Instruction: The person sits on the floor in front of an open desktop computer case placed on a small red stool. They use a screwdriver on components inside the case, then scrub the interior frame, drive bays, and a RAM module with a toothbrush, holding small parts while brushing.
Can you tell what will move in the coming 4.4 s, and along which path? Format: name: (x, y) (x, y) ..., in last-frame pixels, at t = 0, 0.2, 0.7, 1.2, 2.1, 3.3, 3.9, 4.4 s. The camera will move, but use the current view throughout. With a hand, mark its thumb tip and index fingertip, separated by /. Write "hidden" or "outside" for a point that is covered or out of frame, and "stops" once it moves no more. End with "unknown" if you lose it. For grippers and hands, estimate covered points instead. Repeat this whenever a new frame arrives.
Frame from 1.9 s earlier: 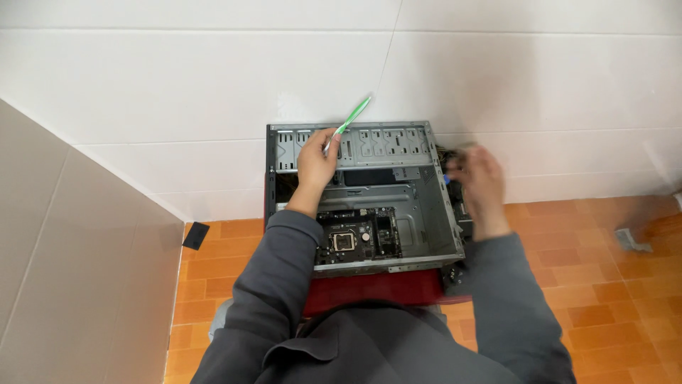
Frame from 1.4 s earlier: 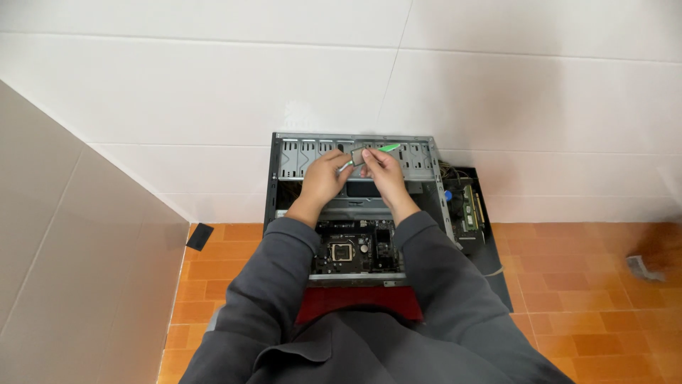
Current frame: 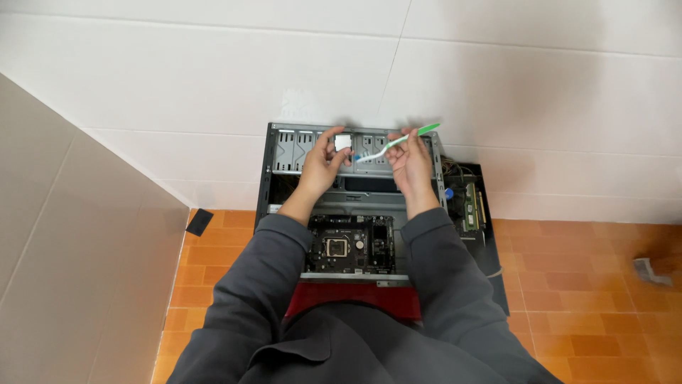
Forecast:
right hand: (417, 131)/(404, 131) (422, 128)/(406, 132) (416, 127)/(409, 132) (412, 128)/(401, 135) (414, 126)/(404, 132) (421, 126)/(412, 132) (411, 129)/(403, 135) (402, 131)/(392, 138)

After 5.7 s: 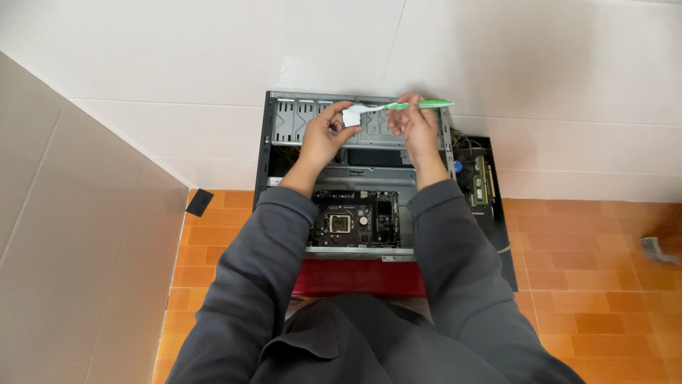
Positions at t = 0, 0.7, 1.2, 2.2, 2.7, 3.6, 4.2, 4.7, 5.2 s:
right hand: (419, 94)/(402, 102) (407, 97)/(394, 104) (404, 97)/(396, 103) (399, 98)/(397, 103) (396, 96)/(394, 99) (394, 97)/(394, 104) (394, 95)/(396, 102) (405, 91)/(404, 99) (401, 92)/(400, 99)

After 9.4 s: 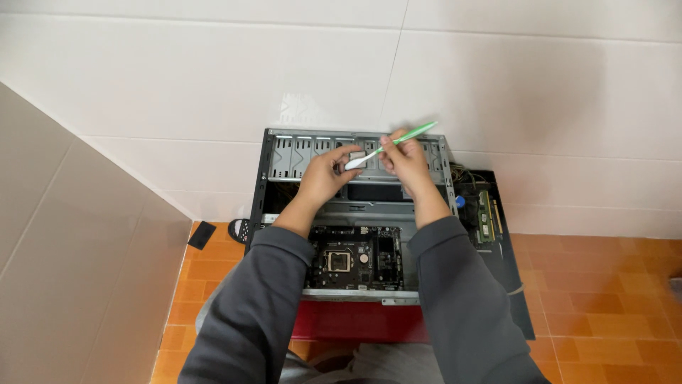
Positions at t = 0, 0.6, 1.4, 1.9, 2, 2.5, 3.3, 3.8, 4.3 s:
green and white toothbrush: (390, 145) (397, 142) (409, 136) (405, 134) (414, 132) (394, 138) (406, 134) (407, 137) (399, 142)
right hand: (386, 136)/(387, 142) (391, 133)/(393, 140) (408, 124)/(405, 131) (403, 124)/(399, 131) (411, 121)/(411, 133) (388, 129)/(388, 140) (403, 124)/(399, 134) (407, 126)/(405, 134) (398, 132)/(398, 142)

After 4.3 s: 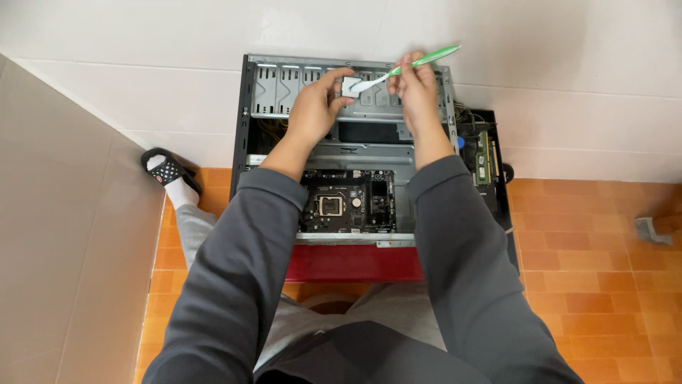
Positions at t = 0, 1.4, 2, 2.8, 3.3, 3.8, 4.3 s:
left hand: (348, 99)/(351, 74) (347, 99)/(351, 72) (356, 106)/(350, 81) (358, 110)/(350, 85) (357, 109)/(350, 84) (359, 94)/(359, 78) (336, 70)/(344, 69)
right hand: (403, 56)/(403, 69) (406, 52)/(402, 64) (393, 54)/(393, 69) (390, 57)/(391, 73) (384, 61)/(388, 77) (386, 58)/(387, 74) (384, 62)/(380, 74)

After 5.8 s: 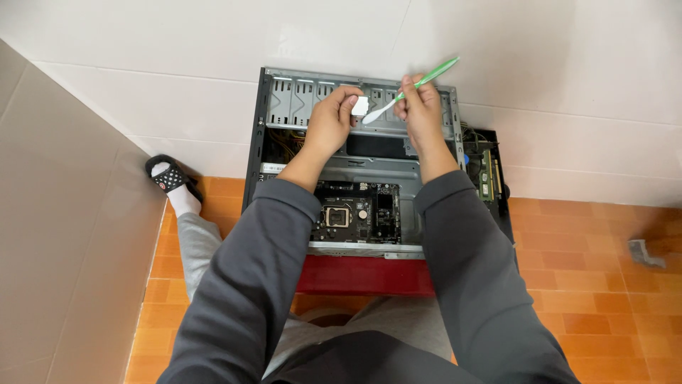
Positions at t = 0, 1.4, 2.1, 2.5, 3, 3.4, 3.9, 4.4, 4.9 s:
left hand: (353, 96)/(363, 96) (367, 112)/(360, 86) (371, 124)/(371, 102) (373, 128)/(372, 99) stops

